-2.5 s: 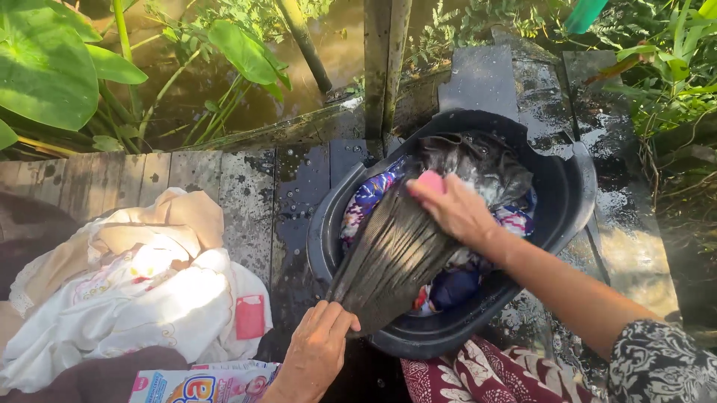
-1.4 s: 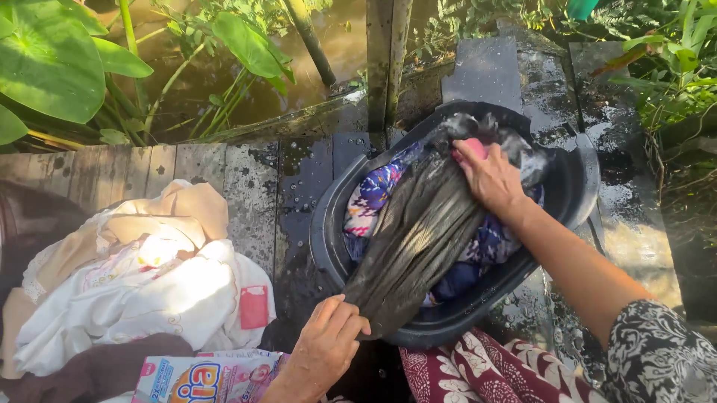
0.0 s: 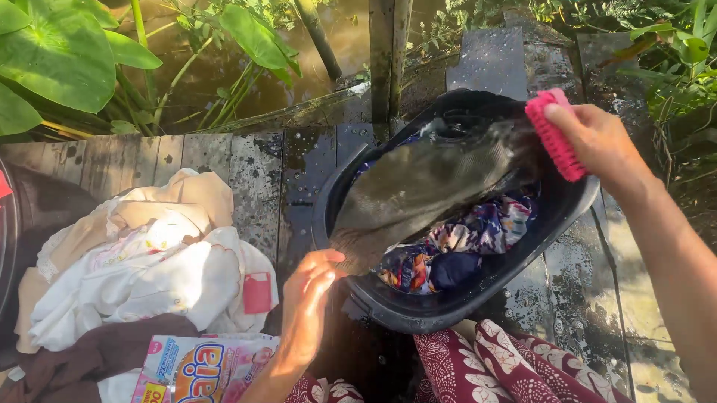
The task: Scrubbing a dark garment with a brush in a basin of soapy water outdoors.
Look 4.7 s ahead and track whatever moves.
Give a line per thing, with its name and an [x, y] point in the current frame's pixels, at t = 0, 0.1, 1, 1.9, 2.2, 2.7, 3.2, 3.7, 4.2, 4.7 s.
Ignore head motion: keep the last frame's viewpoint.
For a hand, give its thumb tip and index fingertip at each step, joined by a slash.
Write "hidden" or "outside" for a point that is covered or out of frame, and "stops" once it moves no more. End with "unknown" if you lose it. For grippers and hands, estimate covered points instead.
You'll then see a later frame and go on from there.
pink scrub brush: [556, 135] [509, 150] [451, 160] [472, 139] [361, 254] [358, 252] [361, 256] [475, 158] [530, 123] [351, 247]
dark olive drawstring shorts: [431, 188] [431, 197] [423, 201] [417, 223] [436, 207] [439, 206] [437, 207] [424, 234] [434, 210] [426, 182]
left hand: [330, 273]/[332, 286] [352, 251]/[355, 249] [372, 260]/[400, 248] [340, 309]/[374, 297] [347, 305]/[372, 303] [346, 316]/[374, 303] [353, 320]/[378, 304] [367, 241]/[360, 212] [407, 208]/[386, 219] [355, 282]/[343, 291]
right hand: [546, 105]/[545, 132] [507, 129]/[520, 109] [451, 156]/[451, 132] [463, 149]/[457, 126] [357, 274]/[335, 259] [355, 274]/[333, 255] [358, 276]/[335, 258] [457, 145]/[481, 130] [527, 99]/[518, 110] [355, 270]/[329, 249]

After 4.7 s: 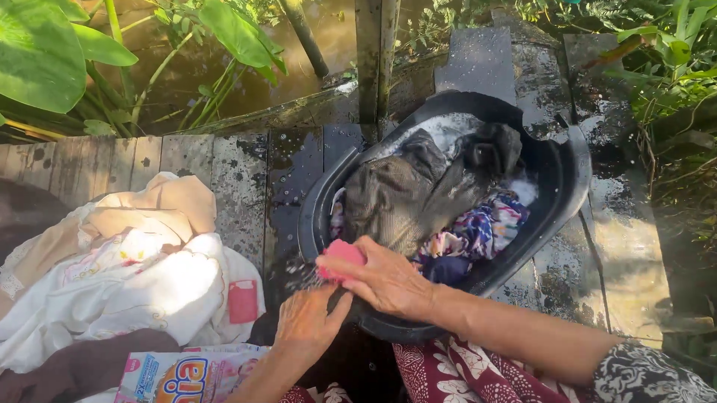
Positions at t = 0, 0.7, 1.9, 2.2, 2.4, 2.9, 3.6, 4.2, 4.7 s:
pink scrub brush: [342, 260] [428, 168] [464, 160] [411, 182] [487, 115] [416, 191] [480, 157] [470, 163] [484, 159]
dark olive drawstring shorts: [417, 188] [397, 237] [410, 238] [406, 240] [394, 202] [396, 238] [412, 242] [428, 238] [424, 243]
left hand: [346, 295]/[335, 304] [348, 331]/[333, 344] [351, 321]/[340, 310] [347, 302]/[341, 284] [313, 274]/[301, 257] [341, 314]/[340, 297] [365, 343]/[389, 336] [410, 270]/[399, 221] [404, 214]/[388, 203]
right hand: [347, 285]/[319, 262] [422, 177]/[412, 158] [455, 137]/[453, 135] [393, 169]/[422, 187] [494, 81]/[465, 123] [409, 207]/[391, 188] [466, 166]/[463, 144] [457, 152]/[480, 128] [468, 146]/[475, 153]

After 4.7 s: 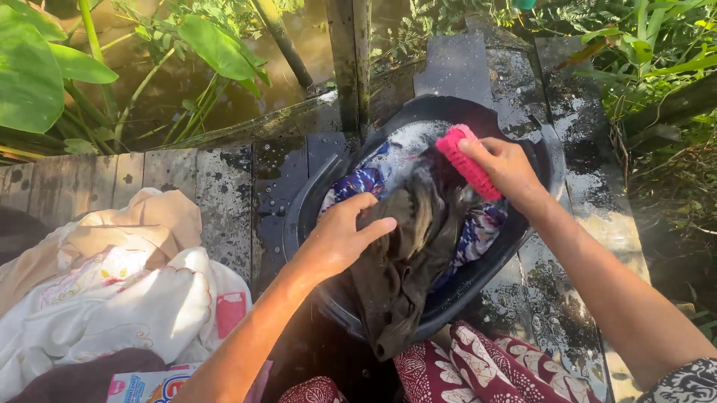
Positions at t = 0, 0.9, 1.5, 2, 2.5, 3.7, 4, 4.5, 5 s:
pink scrub brush: [467, 161] [429, 168] [358, 215] [446, 172] [462, 164] [335, 252] [370, 197] [373, 185] [442, 188]
dark olive drawstring shorts: [412, 246] [385, 236] [371, 251] [401, 226] [380, 235] [394, 218] [366, 248] [370, 245] [383, 230]
left hand: [390, 218]/[375, 208] [345, 337]/[344, 338] [351, 328]/[348, 338] [391, 235]/[381, 212] [362, 152]/[366, 163] [324, 329]/[310, 343] [313, 305]/[313, 351] [316, 311]/[294, 343] [325, 257]/[304, 286]
right hand: [451, 149]/[459, 156] [414, 179]/[415, 155] [351, 238]/[339, 209] [441, 156]/[463, 141] [460, 149]/[469, 157] [329, 269]/[308, 253] [358, 203]/[359, 189] [364, 195]/[359, 179] [442, 171]/[432, 158]

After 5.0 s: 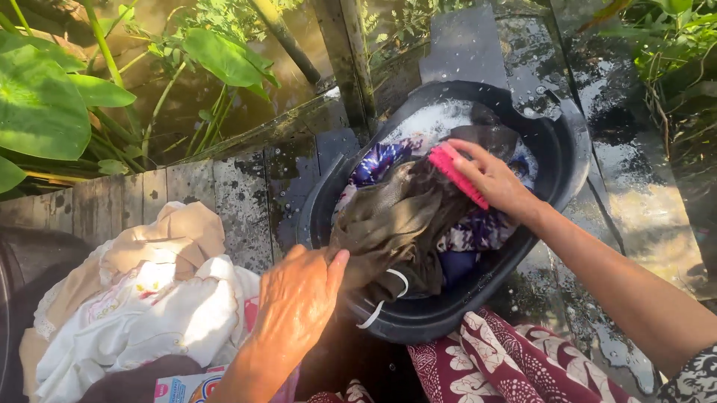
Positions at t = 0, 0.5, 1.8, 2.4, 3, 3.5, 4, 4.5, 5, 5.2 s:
pink scrub brush: [457, 175] [483, 152] [478, 137] [555, 90] [492, 105] [420, 155] [436, 144] [444, 145] [447, 147] [364, 260]
dark olive drawstring shorts: [398, 224] [389, 221] [423, 209] [440, 194] [412, 198] [401, 216] [399, 225] [398, 219] [405, 223] [409, 198]
left hand: [340, 256]/[323, 286] [448, 158]/[427, 148] [431, 200]/[424, 198] [448, 223]/[402, 208] [351, 279]/[357, 257] [360, 281]/[363, 269] [354, 305]/[358, 303] [365, 305]/[362, 302] [365, 316]/[357, 308] [369, 320]/[363, 310]
right hand: [455, 157]/[445, 144] [478, 119]/[496, 128] [462, 130]/[475, 129] [566, 60]/[547, 49] [478, 98]/[480, 108] [416, 167]/[403, 146] [426, 158]/[422, 144] [430, 154]/[427, 139] [435, 155]/[431, 138] [365, 282]/[341, 266]

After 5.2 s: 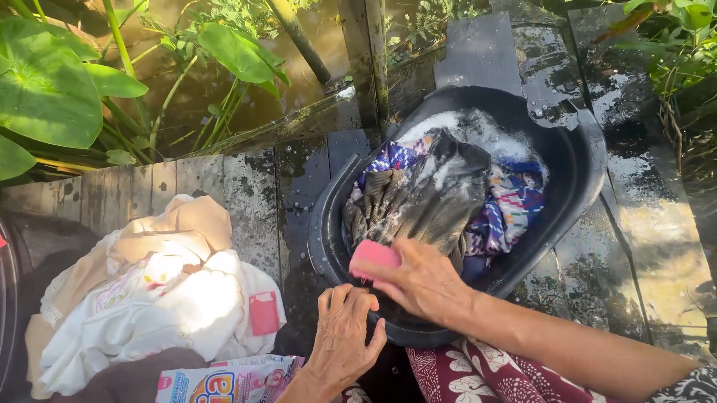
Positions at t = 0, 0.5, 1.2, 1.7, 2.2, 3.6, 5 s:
pink scrub brush: [375, 261] [498, 147] [527, 162] stops
dark olive drawstring shorts: [423, 201] [427, 211] [442, 219] [414, 231] [454, 220] [457, 260] [451, 230]
left hand: [378, 321]/[372, 311] [428, 293]/[409, 229] [413, 183]/[414, 193] [385, 208]/[372, 205] [371, 198]/[337, 168] [379, 246]/[397, 231] [409, 214]/[410, 199]
right hand: [376, 283]/[352, 266] [475, 169]/[480, 139] [444, 189]/[437, 176] [440, 274]/[436, 200] [526, 134]/[521, 154] [492, 164]/[486, 157] [444, 201]/[428, 218]

